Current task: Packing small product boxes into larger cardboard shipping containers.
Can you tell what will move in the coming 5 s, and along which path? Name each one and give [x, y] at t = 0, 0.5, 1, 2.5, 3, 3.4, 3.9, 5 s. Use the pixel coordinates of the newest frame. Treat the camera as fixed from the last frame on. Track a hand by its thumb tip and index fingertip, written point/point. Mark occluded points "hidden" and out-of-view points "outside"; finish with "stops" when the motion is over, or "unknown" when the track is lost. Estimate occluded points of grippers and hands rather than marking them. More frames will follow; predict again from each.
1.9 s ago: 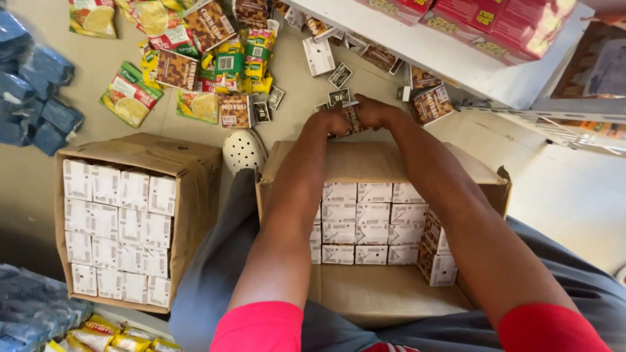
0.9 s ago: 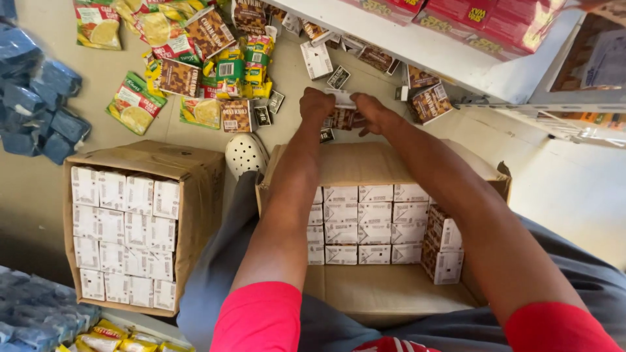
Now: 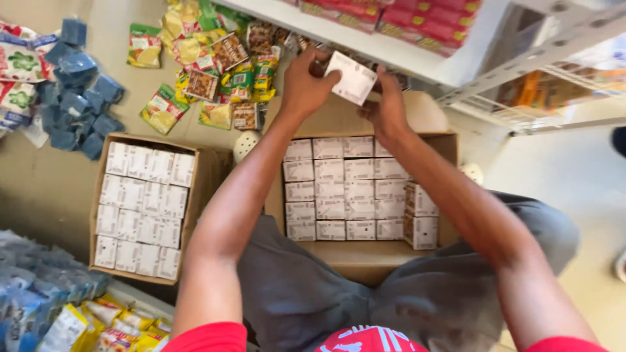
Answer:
large open cardboard box: [360, 191] [360, 191] [360, 191] [360, 191] [360, 191] [360, 191] [363, 222] [369, 205]
brown and white matchbox pack: [350, 79] [388, 162] [405, 166] [416, 167] [417, 167] [424, 167] hidden [429, 178]
left hand: [339, 74]/[327, 62] [379, 168]/[368, 151] [396, 170]/[386, 165] [411, 184]/[405, 149] [415, 173]/[408, 146] [421, 181]/[410, 163] [358, 147]/[343, 138] [317, 114]/[302, 99]
right hand: [386, 65]/[374, 68] [422, 162]/[416, 161] [428, 178]/[422, 172] [438, 165]/[423, 166] [441, 159]/[431, 162] [452, 154]/[439, 152] [418, 163]/[416, 145] [344, 137]/[348, 130]

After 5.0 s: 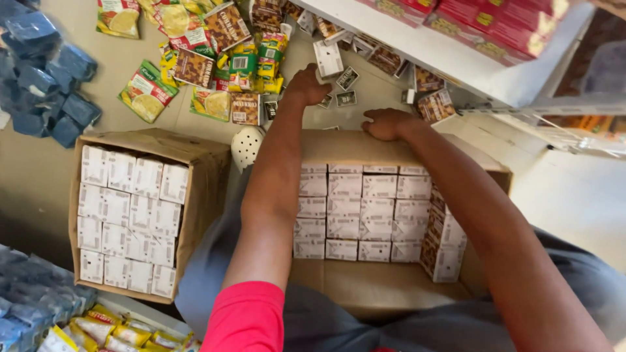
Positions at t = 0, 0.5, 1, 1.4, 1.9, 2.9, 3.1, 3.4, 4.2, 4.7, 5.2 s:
large open cardboard box: [389, 220] [393, 228] [393, 228] [393, 228] [393, 228] [393, 228] [393, 228] [393, 228] [393, 246] [388, 215] [397, 235]
brown and white matchbox pack: [328, 58] [340, 71] [353, 87] [345, 83] [425, 141] [440, 180] [443, 178] [444, 176] [457, 206] stops
brown and white matchbox pack: [428, 80] [428, 80] [428, 80] [428, 80] [428, 80] [428, 80] [428, 80] [428, 80] [428, 80] [428, 80] [450, 82]
left hand: [331, 90]/[312, 67] [343, 85]/[323, 47] [348, 100]/[333, 67] [340, 103]/[333, 75] [404, 145]/[389, 94] [426, 183]/[418, 179] [428, 182]/[419, 177] [421, 174]/[413, 171] [384, 161]/[362, 163] [370, 168]/[357, 140] [398, 162]/[357, 164]
right hand: [362, 125]/[367, 114] [350, 116]/[356, 87] [359, 106]/[369, 83] [357, 98]/[353, 75] [427, 129]/[435, 85] [433, 182]/[424, 169] [435, 186]/[441, 173] [428, 196]/[426, 182] [412, 224]/[438, 195] [443, 131]/[445, 130] [428, 119]/[439, 98]

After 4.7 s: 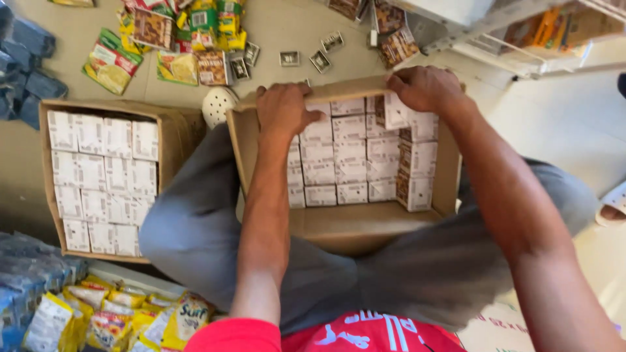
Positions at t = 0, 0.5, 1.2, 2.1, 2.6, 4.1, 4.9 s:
large open cardboard box: [347, 164] [355, 179] [358, 199] stops
brown and white matchbox pack: hidden hidden hidden [339, 33] [339, 42] [380, 158] [397, 197]
brown and white matchbox pack: [389, 17] [396, 36] [393, 68] [358, 106] stops
left hand: [324, 120]/[309, 95] [346, 106]/[310, 117] [313, 35]/[279, 10] [301, 49]/[283, 25] [302, 81]/[297, 52] [342, 169]/[362, 164] [382, 202]/[374, 199]
right hand: [390, 77]/[395, 81] [383, 77]/[391, 56] [364, 71]/[378, 45] [360, 51]/[374, 52] [338, 67]/[351, 40] [454, 173]/[406, 160] [410, 205]/[422, 191]

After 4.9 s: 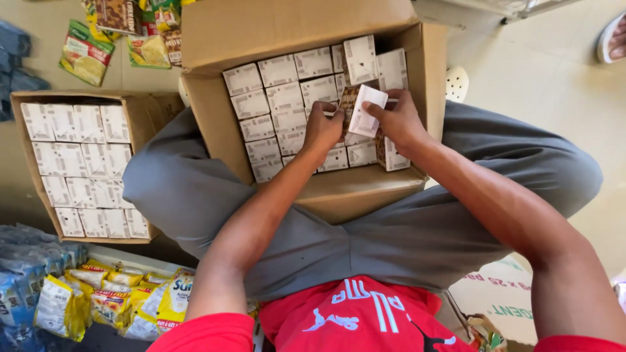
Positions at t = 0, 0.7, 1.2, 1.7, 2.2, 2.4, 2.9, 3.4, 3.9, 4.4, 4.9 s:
large open cardboard box: [313, 110] [313, 110] [313, 110] [313, 110] [313, 110] [318, 117] [315, 129] [312, 117] [308, 107] stops
brown and white matchbox pack: [363, 110] [372, 102] [373, 99] [374, 97] [369, 104] [358, 102] stops
brown and white matchbox pack: [229, 33] [229, 33] [229, 33] [229, 33] [229, 33] [229, 33] [229, 33] [233, 56] [240, 58] outside outside
left hand: [342, 108]/[336, 109] [361, 110]/[362, 109] [365, 112]/[361, 106] [366, 107]/[361, 102] [338, 68]/[332, 63] [263, 42]/[245, 34] [221, 56]/[212, 58] [230, 70]/[215, 49] [247, 81]/[227, 43] outside outside
right hand: [366, 104]/[381, 93] [386, 109]/[384, 91] [387, 111]/[386, 96] [382, 118]/[388, 103] [371, 110]/[375, 87] [355, 90]/[363, 62] [298, 41]/[312, 35] [256, 51]/[264, 49] [254, 59]/[240, 46] outside [271, 5]/outside

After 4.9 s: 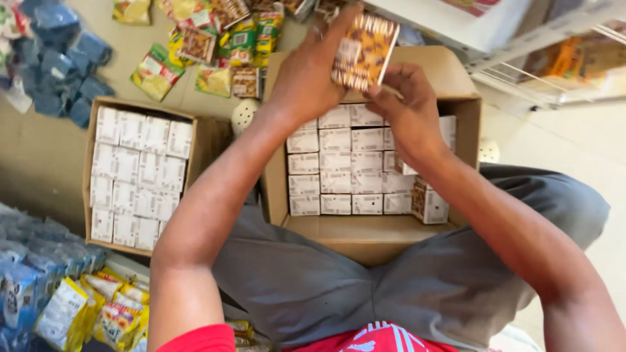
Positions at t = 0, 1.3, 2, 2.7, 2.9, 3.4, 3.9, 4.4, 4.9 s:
large open cardboard box: [372, 161] [372, 161] [372, 161] [372, 161] [372, 161] [372, 161] [372, 161] [372, 161] [375, 177]
brown and white matchbox pack: [363, 52] [413, 188] [404, 204] [406, 205] [406, 204] [409, 206] [410, 205] [409, 204] [402, 215]
left hand: [355, 81]/[352, 5] [413, 185]/[409, 161] [400, 201]/[392, 189] [397, 203]/[391, 190] [397, 204]/[391, 191] [399, 205]/[392, 195] [399, 204]/[391, 194] [402, 202]/[394, 200] [333, 96]/[313, 91]
right hand: [374, 91]/[385, 74] [430, 184]/[415, 180] [402, 208]/[395, 208] [408, 211]/[410, 209] [412, 210]/[415, 212] [415, 210]/[423, 207] [415, 210]/[426, 202] [412, 208]/[422, 203] [394, 200]/[402, 192]

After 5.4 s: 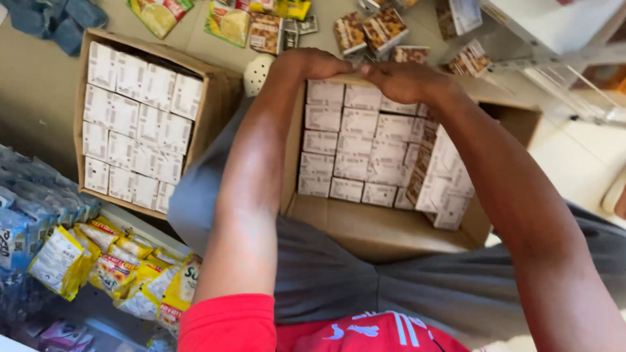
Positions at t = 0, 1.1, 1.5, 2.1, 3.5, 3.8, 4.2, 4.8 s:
brown and white matchbox pack: [349, 32] [363, 49] [354, 11] outside [378, 208] [382, 209] [384, 208] [379, 213]
left hand: [354, 71]/[340, 76] [359, 62]/[355, 34] [363, 13]/outside outside [369, 211]/[365, 188] [385, 210]/[372, 188] stops
right hand: [365, 69]/[370, 70] [378, 44]/[370, 55] [378, 2]/[362, 23] outside [411, 212]/[416, 172] [418, 196]/[407, 171] [422, 200]/[408, 171] [415, 207]/[404, 174]

